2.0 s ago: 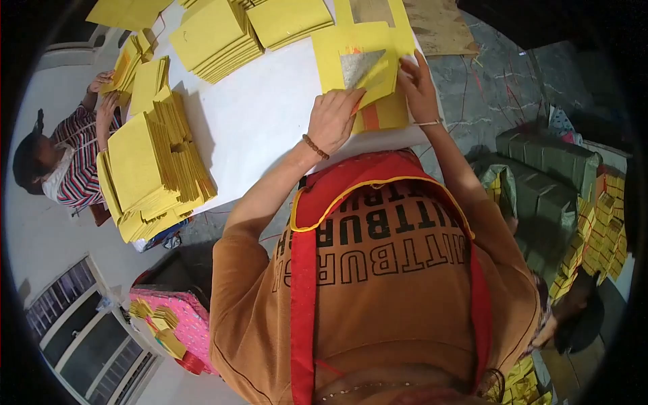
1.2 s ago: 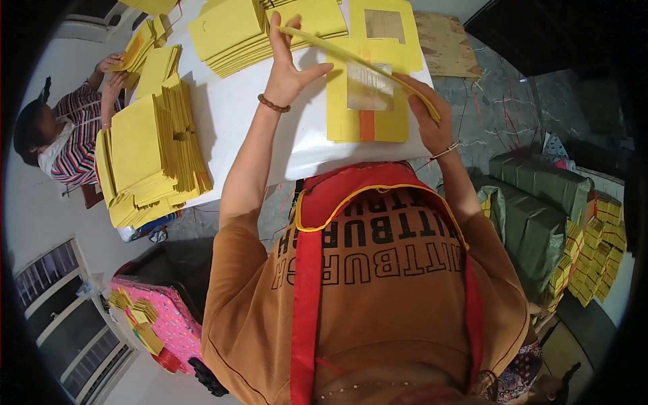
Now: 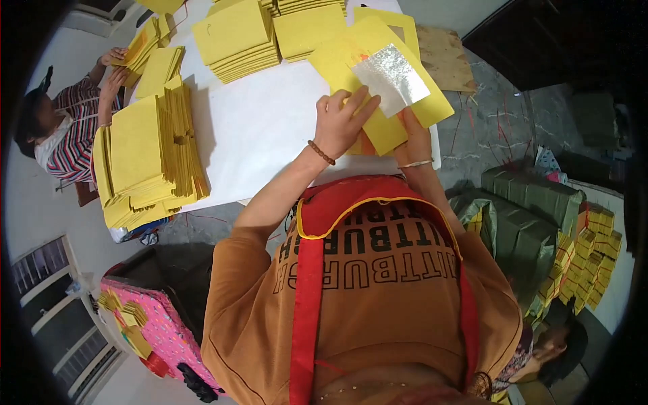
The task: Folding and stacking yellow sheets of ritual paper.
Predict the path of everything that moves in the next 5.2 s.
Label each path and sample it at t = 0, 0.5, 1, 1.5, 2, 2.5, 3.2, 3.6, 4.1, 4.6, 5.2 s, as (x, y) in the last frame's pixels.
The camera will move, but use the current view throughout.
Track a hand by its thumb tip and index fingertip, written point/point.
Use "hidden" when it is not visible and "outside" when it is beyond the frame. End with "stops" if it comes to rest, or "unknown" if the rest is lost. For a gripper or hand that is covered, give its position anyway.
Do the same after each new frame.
small bundle of yellow ritual paper: (383, 81) (370, 129) (369, 108) (366, 111) (366, 109) (366, 108) (367, 102) (370, 115) (342, 48) (313, 40) (316, 43)
left hand: (355, 117)/(376, 99) (342, 149)/(352, 134) (340, 121)/(337, 122) (340, 119)/(320, 90) (354, 131)/(365, 116) (358, 138)/(371, 121) (361, 142)/(365, 125) (361, 134)/(372, 112) (324, 60)/(329, 29) (309, 57)/(316, 34) (324, 61)/(326, 38)
right hand: (407, 107)/(403, 97) (392, 150)/(393, 134) (388, 122)/(391, 110) (388, 120)/(396, 102) (387, 120)/(396, 101) (370, 139)/(378, 112) (365, 109)/(362, 97) (327, 86)/(317, 75) (333, 61)/(325, 53) (332, 65)/(322, 53) (358, 34)/(360, 39)

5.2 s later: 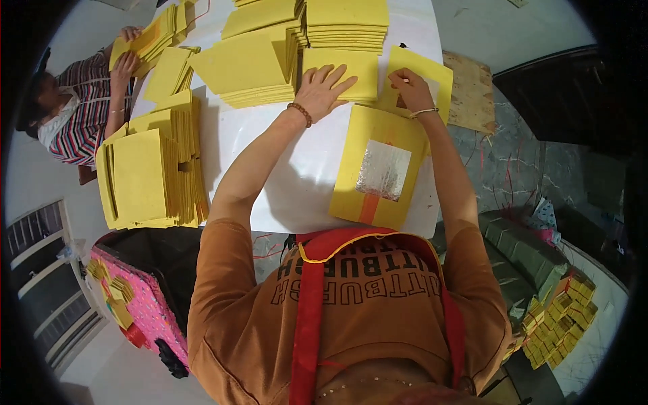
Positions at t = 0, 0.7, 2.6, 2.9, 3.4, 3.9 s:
small bundle of yellow ritual paper: (342, 75) (330, 82) stops
stack of unfolded yellow sheets with silver foil: (380, 167) (380, 167) (373, 170) (373, 172) (376, 180) (375, 174)
single yellow sheet with silver foil: (418, 94) (417, 95) (428, 152) stops
left hand: (346, 101)/(354, 77) (347, 89)/(352, 74) (345, 153)/(328, 134) (326, 158)/(318, 140) (353, 197)/(344, 168) (357, 220)/(367, 207)
right hand: (389, 79)/(390, 82) (433, 100)/(442, 91) (396, 164)/(410, 140) (398, 179)/(405, 156) (415, 184)/(418, 158) (392, 193)/(388, 185)

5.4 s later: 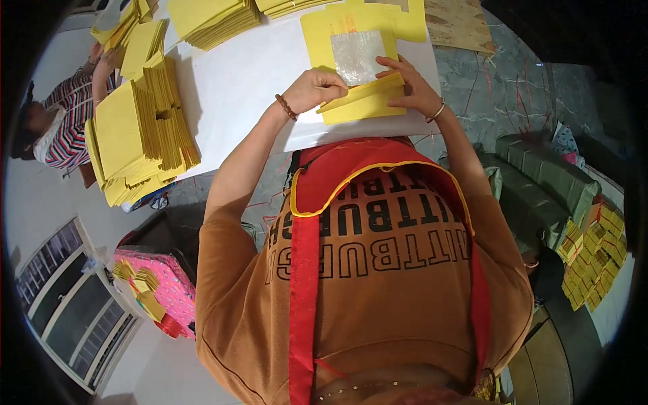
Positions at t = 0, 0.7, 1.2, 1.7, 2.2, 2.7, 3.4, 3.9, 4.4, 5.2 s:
left hand: (343, 93)/(346, 94) (342, 94)/(346, 98) (351, 109)/(368, 92) (350, 120)/(361, 99) (347, 121)/(357, 97) (342, 116)/(353, 98) (333, 85)/(331, 80) (354, 115)/(369, 97) (348, 123)/(364, 97) (349, 110)/(354, 96)
right hand: (390, 94)/(380, 79) (385, 94)/(377, 77) (391, 77)/(379, 65) unknown

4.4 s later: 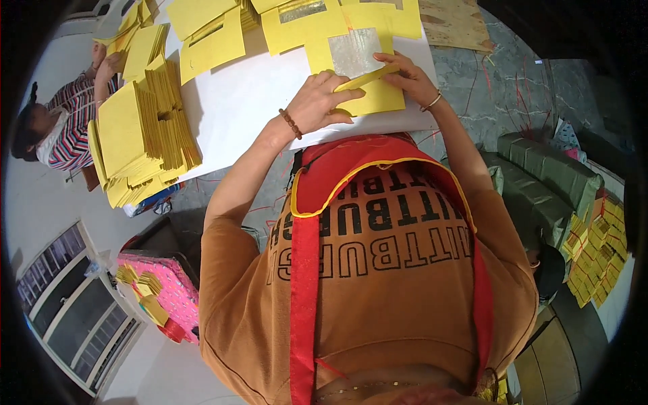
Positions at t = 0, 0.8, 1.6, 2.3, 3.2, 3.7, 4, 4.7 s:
left hand: (347, 120)/(362, 93) (347, 106)/(352, 92) (338, 97)/(337, 97) (333, 95)/(334, 93) (338, 93)/(336, 93) stops

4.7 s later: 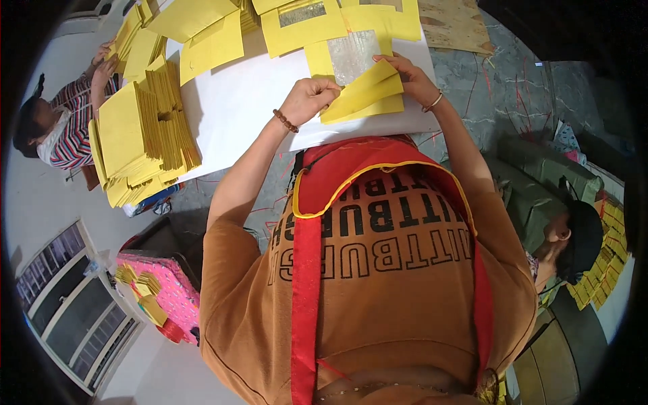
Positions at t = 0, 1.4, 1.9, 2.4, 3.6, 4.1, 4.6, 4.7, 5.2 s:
small bundle of yellow ritual paper: (300, 12) (300, 12) (300, 12) (300, 12) (300, 12) (300, 12) (300, 12) (300, 12) outside
left hand: (335, 92)/(338, 97) (360, 122)/(383, 85) (352, 122)/(376, 85) (355, 114)/(372, 90) (348, 103)/(355, 88) (329, 78)/(328, 58) (350, 108)/(356, 96) (335, 94)/(346, 79) (286, 41)/(288, 25)
right hand: (389, 87)/(377, 65) (386, 78)/(376, 66) (385, 77)/(375, 61) (386, 76)/(375, 60) (389, 67)/(378, 65) (416, 57)/(402, 58) (388, 69)/(379, 59) stops

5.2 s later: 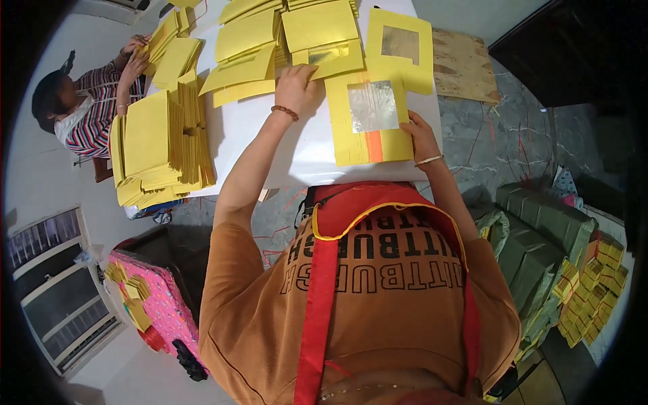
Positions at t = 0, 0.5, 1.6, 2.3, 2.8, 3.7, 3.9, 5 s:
small bundle of yellow ritual paper: (322, 40) (328, 29) stops
stack of folded yellow paper: (246, 51) (246, 51) (246, 51) (246, 51) (259, 46) (256, 47) (249, 40) (253, 49)
left hand: (311, 82)/(315, 67) (300, 34)/(297, 20) (326, 61)/(322, 39) (278, 88)/(277, 83) (274, 59)/(271, 34) (251, 62)/(255, 35) (263, 56)/(257, 27) (232, 55)/(227, 53)
right hand: (401, 123)/(396, 111) (402, 127)/(397, 115) (409, 131)/(404, 124) (323, 67)/(318, 47) (325, 63)/(319, 45) (321, 55)/(320, 38) (285, 47)/(290, 27) (265, 56)/(279, 36)

